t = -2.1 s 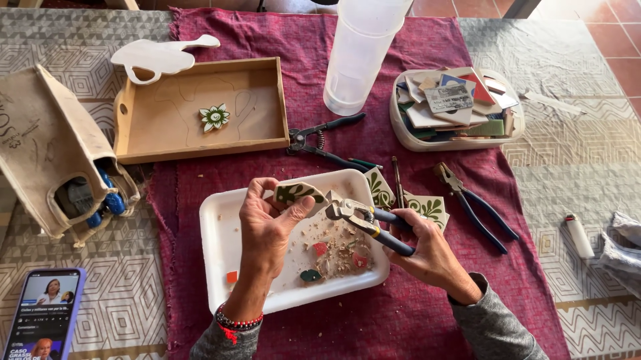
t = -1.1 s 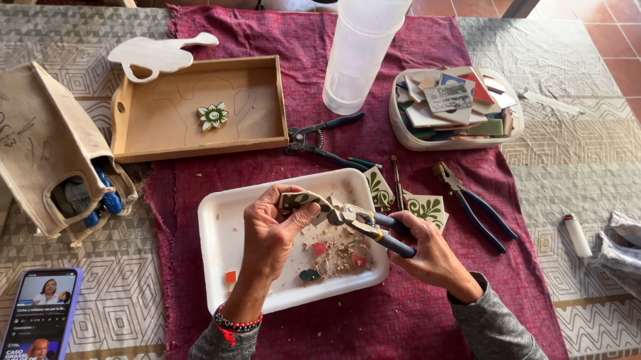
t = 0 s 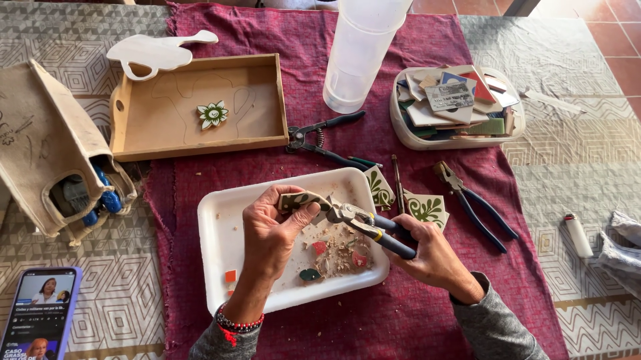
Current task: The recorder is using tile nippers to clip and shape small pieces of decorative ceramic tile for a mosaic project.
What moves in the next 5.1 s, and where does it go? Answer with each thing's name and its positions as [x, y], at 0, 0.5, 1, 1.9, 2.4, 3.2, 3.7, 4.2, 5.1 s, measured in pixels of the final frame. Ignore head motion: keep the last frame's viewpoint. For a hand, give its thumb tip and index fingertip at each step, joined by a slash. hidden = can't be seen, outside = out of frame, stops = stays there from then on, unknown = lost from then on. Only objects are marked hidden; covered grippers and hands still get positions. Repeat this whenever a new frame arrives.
green and white leaf-patterned tile piece: [304, 201] [302, 197] [309, 202] [311, 200] [306, 195] [311, 199] [317, 201] [318, 202] [313, 198]
right hand: [388, 255]/[386, 237] [384, 250]/[385, 226] [383, 253]/[383, 221] [391, 254]/[385, 234] [394, 251]/[389, 229] [388, 253]/[385, 219] [391, 253]/[385, 222] [394, 256]/[386, 234] [392, 254]/[385, 220]

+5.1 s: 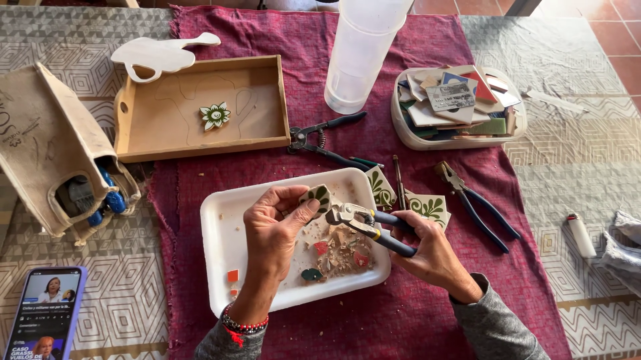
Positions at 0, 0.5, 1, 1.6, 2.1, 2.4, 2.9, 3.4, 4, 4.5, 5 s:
left hand: [319, 202]/[308, 191] [322, 204]/[310, 191] [325, 205]/[314, 191] [319, 205]/[310, 192] [323, 212]/[319, 202] [324, 214]/[319, 203] [324, 212]/[320, 202] [319, 213]/[288, 175] [320, 204]/[308, 190] stops
right hand: [394, 254]/[387, 221] [393, 255]/[385, 224] [396, 257]/[385, 232] [395, 255]/[387, 224] [391, 258]/[384, 225] [394, 258]/[384, 228] [397, 259]/[386, 239] [395, 254]/[389, 225] [394, 258]/[386, 227] [395, 258]/[385, 228] [396, 261]/[385, 238]

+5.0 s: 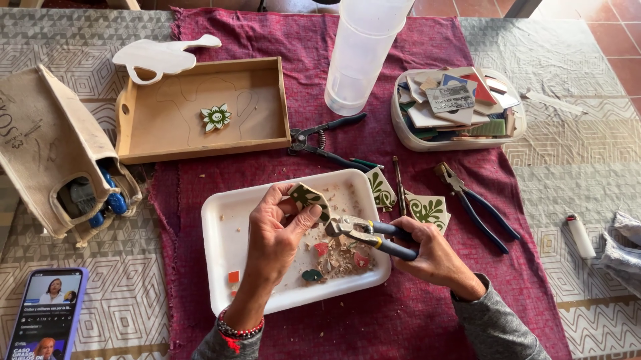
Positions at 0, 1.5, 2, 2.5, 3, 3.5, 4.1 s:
tile nippers with blue and yellow handles: [370, 233] [372, 222] [377, 218] [370, 225] stops
left hand: [318, 208]/[309, 189] [315, 207]/[297, 164] [318, 207]/[310, 185] [321, 208]/[313, 196] [323, 213]/[316, 198] [324, 213]/[316, 198] [319, 208]/[311, 196]
right hand: [396, 261]/[385, 238] [395, 254]/[390, 225] [395, 252]/[391, 223] [393, 256]/[386, 222] [392, 257]/[386, 226] [391, 257]/[385, 230] [393, 259]/[390, 239]

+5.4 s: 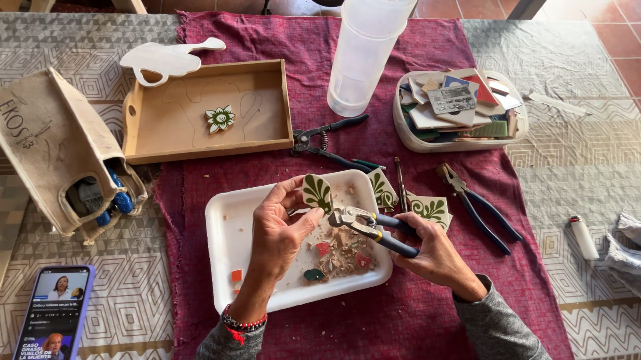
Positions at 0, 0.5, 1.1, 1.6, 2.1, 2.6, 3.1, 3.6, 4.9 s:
green and white leaf-patterned tile piece: [317, 193] [318, 194] [319, 196] [309, 188] [306, 204] [313, 194] [317, 199] [314, 192] [325, 199]
tile nippers with blue and yellow handles: [371, 226] [372, 226] [373, 228] [375, 219] [382, 214] [375, 220] [376, 221] [377, 222] [374, 229]
left hand: [323, 212]/[309, 178] [325, 213]/[310, 180] [321, 212]/[311, 181] [317, 206]/[299, 181] [314, 201]/[307, 186] [319, 206]/[308, 183] [324, 204]/[313, 189] [325, 208]/[310, 180] [329, 212]/[319, 186]

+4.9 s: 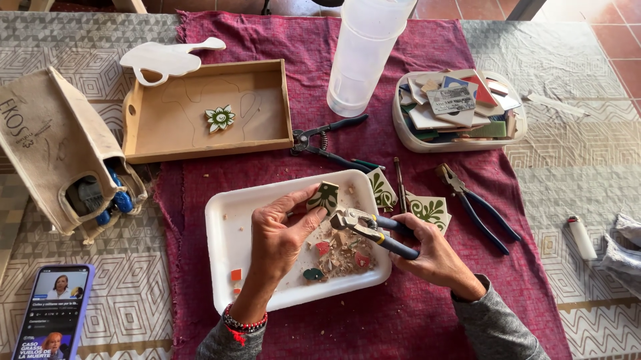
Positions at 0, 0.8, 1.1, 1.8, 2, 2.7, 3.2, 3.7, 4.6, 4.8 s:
green and white leaf-patterned tile piece: [324, 198] [325, 199] [326, 200] [325, 202] [310, 194] [303, 197] [304, 194] [300, 191] [317, 201] [312, 209]
tile nippers with blue and yellow handles: [373, 228] [372, 228] [372, 229] [373, 232] [374, 225] [377, 219] [378, 219] [381, 215] [426, 192] [436, 192]
left hand: [327, 212]/[318, 186] [327, 213]/[319, 186] [329, 215]/[322, 187] [326, 215]/[319, 188] [311, 200]/[307, 179] [309, 199]/[301, 187] [318, 208]/[302, 173] [288, 191]/[286, 173] [297, 194]/[309, 181] [297, 194]/[307, 187]
right hand: [392, 258]/[385, 228] [391, 258]/[386, 227] [392, 260]/[386, 226] [395, 258]/[386, 235] [392, 258]/[387, 227] [388, 254]/[386, 223] [390, 254]/[388, 223] [388, 253]/[387, 219] [410, 228]/[412, 226] [417, 226]/[420, 223]

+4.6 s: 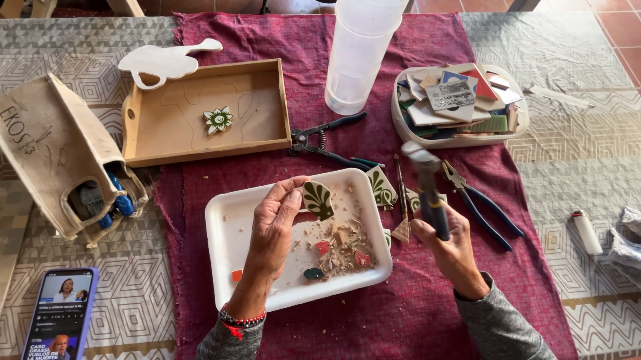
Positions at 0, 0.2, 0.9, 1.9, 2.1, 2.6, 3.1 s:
green and white leaf-patterned tile piece: [317, 199] [312, 207] [315, 190] [328, 231] [322, 229] [318, 228] [275, 185]
tile nippers with blue and yellow handles: [428, 188] [438, 188] [437, 192] [452, 165] [454, 169] [434, 176] [416, 193]
left hand: [297, 193]/[309, 179] [298, 192]/[307, 185] [301, 196]/[294, 182] [314, 234]/[319, 229] [307, 231]/[312, 225] [319, 243]/[313, 221] [271, 201]/[268, 182]
right hand: [412, 224]/[414, 223] [418, 222]/[422, 220] [415, 223]/[422, 210] [431, 202]/[441, 197] [429, 202]/[440, 196] [414, 215]/[424, 203] [399, 226]/[405, 216]

